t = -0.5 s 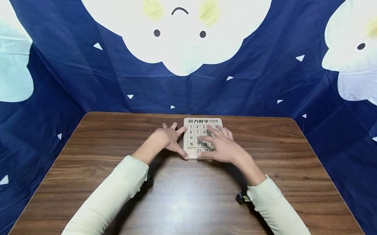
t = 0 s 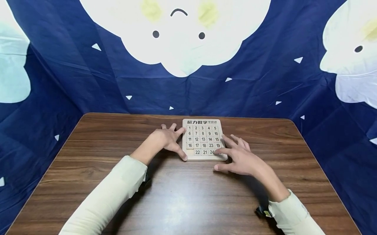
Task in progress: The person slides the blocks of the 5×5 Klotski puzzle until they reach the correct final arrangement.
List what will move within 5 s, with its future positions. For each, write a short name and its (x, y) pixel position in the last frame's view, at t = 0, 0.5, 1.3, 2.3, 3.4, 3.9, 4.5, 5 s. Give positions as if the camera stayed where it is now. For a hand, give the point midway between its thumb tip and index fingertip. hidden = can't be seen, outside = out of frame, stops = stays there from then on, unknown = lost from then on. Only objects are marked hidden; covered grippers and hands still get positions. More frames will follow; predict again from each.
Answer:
right hand: (210, 161) (208, 163) (208, 153) (213, 152) (219, 157) stops

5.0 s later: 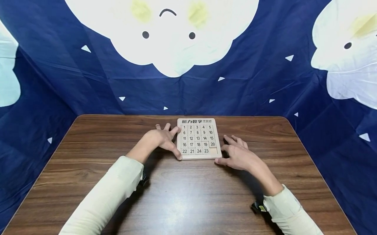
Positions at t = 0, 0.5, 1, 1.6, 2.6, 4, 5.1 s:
right hand: (212, 156) (207, 156) (205, 156) (204, 156) (206, 156) (202, 154) (197, 151)

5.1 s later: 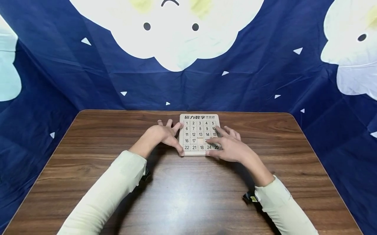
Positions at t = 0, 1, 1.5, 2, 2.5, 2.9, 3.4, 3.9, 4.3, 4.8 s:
number 18 tile: (201, 148) (201, 148) (201, 148) (201, 148) (208, 141) stops
number 20 tile: (216, 148) (216, 148) (216, 148) (216, 148) (216, 148) (216, 148) (208, 148) stops
number 23 tile: (208, 141) (200, 147) stops
number 24 tile: (209, 148) (208, 141) (198, 140) stops
right hand: (200, 148) (201, 150) (204, 148) (206, 146) (204, 148) (206, 153) (207, 152) (205, 148) (211, 153) (205, 149)

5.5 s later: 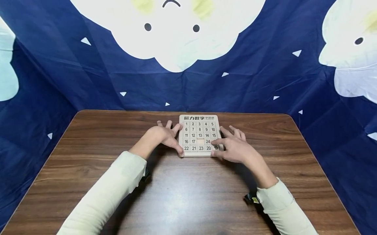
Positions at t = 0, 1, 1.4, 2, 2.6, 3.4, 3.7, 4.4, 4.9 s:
number 19 tile: (216, 148) (216, 148) (216, 148) (216, 148) (216, 148) (216, 149) (207, 147) stops
number 24 tile: (208, 142) (208, 142) (208, 142) (208, 142) (208, 142) (208, 142) (208, 142) (216, 141) (215, 142)
right hand: (206, 149) (198, 155) (198, 154) (204, 150) (199, 156) (206, 153) (207, 150) stops

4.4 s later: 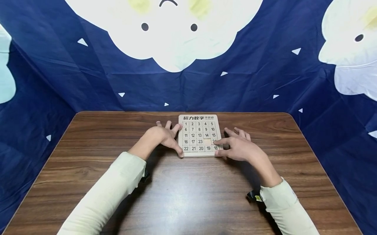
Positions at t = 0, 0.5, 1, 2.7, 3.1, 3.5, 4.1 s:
number 18 tile: (216, 148) (216, 148) (216, 148) (212, 148) (203, 148) stops
number 23 tile: (200, 142) (200, 142) (200, 142) (200, 142) (200, 142) (213, 142) hidden
right hand: (209, 149) (209, 149) (207, 148) (207, 154) (210, 151) (205, 149) (201, 152)

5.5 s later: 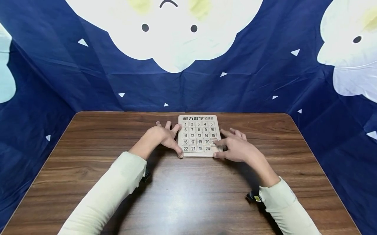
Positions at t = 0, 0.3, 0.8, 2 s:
right hand: (209, 150) (203, 149) (200, 150) (209, 156)

